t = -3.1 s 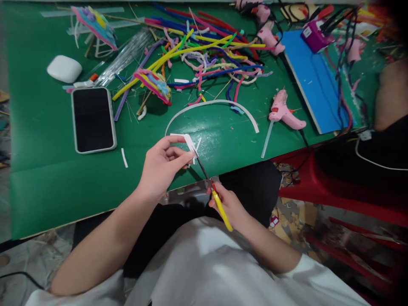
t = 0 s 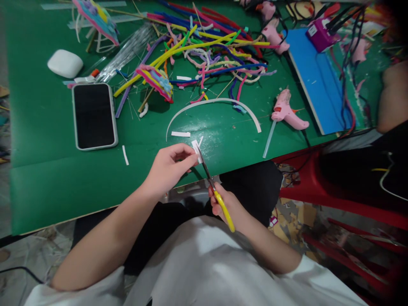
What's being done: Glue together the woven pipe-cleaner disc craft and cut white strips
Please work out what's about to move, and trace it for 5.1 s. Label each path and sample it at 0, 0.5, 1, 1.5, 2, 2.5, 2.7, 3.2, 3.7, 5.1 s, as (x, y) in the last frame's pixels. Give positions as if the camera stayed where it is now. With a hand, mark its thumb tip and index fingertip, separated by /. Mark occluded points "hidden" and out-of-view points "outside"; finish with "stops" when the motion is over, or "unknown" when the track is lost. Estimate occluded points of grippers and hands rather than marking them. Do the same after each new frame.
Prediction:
left hand: (200, 156)/(197, 160) (200, 157)/(197, 160) (200, 156)/(197, 161) (198, 152)/(196, 157) (195, 151)/(192, 155) (199, 155)/(195, 159) (199, 155)/(195, 159) (199, 154)/(195, 158) (195, 151)/(192, 154) (190, 147)/(185, 152)

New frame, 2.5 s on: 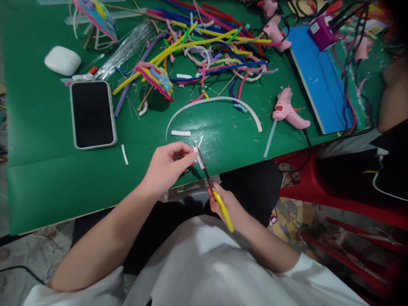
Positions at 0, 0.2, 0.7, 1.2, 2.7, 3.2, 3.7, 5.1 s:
small white paper piece: (198, 157) (198, 157) (198, 157) (193, 151) (190, 147) stops
left hand: (199, 154)/(195, 158) (199, 154)/(195, 158) (200, 154)/(195, 157) (196, 150)/(193, 153) (191, 146)/(186, 151) (191, 146)/(186, 151) (191, 146)/(187, 150) (196, 154)/(193, 157)

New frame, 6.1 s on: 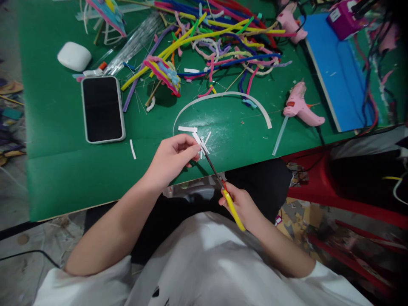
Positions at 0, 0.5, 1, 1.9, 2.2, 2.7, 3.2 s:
small white paper piece: (198, 141) (199, 144) (200, 146) (201, 144) (199, 145) (202, 149) (202, 149)
right hand: (217, 198)/(222, 199) (214, 205)/(219, 199) (212, 203)/(221, 201) (211, 198)/(226, 200) (211, 199)/(226, 200) (209, 202)/(220, 199) (211, 194)/(222, 199)

